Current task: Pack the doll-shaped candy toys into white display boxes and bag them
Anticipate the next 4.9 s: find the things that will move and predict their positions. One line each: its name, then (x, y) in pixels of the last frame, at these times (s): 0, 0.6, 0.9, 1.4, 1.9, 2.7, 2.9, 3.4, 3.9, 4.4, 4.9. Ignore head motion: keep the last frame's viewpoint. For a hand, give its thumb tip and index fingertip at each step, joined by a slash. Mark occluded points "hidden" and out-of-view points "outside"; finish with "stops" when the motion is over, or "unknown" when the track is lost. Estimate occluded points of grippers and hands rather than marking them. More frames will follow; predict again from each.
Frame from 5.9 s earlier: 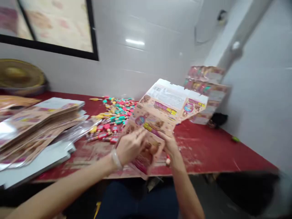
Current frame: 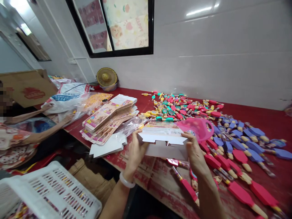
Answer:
pink printed display box with white interior: (163, 140) (162, 138) (160, 135) (158, 139) (153, 140) (160, 127) (160, 133) (155, 134) (164, 140) (173, 123) (169, 125)
left hand: (148, 139)/(141, 131) (150, 138)/(139, 125) (149, 136)/(138, 123) (145, 136)/(137, 124) (136, 134)/(127, 120) (159, 154)/(154, 144) (161, 158)/(156, 149) (159, 154)/(155, 146) (163, 171)/(162, 162) (123, 149)/(122, 145) (118, 150)/(120, 149)
right hand: (188, 140)/(182, 135) (176, 144)/(182, 133) (176, 142)/(182, 134) (172, 143)/(177, 134) (168, 142)/(174, 140) (167, 139)/(169, 129) (164, 139)/(172, 129) (171, 140)/(167, 131) (175, 159)/(172, 155) (163, 162)/(164, 157) (163, 162)/(164, 158)

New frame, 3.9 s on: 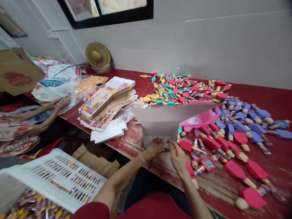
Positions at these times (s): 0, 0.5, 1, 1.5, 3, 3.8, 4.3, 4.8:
pink printed display box with white interior: (163, 125) (173, 106) (169, 109) (168, 110) (166, 105) (166, 105) (166, 105) (162, 107)
peach cardboard insert: hidden (106, 132) (106, 132) (105, 132) (153, 154) (169, 150) (165, 141) (160, 139)
left hand: (161, 152)/(161, 144) (121, 135)/(121, 131) (117, 136)/(119, 135) (109, 132)/(111, 132) (150, 147)/(145, 136) (154, 143)/(149, 134) (150, 142)/(148, 138) (152, 132)/(147, 127)
right hand: (175, 143)/(172, 140) (162, 144)/(163, 140) (162, 145)/(162, 141) (162, 145)/(162, 140) (161, 141)/(156, 139) (198, 142)/(193, 143) (184, 140)/(186, 138) (174, 130)/(173, 129)

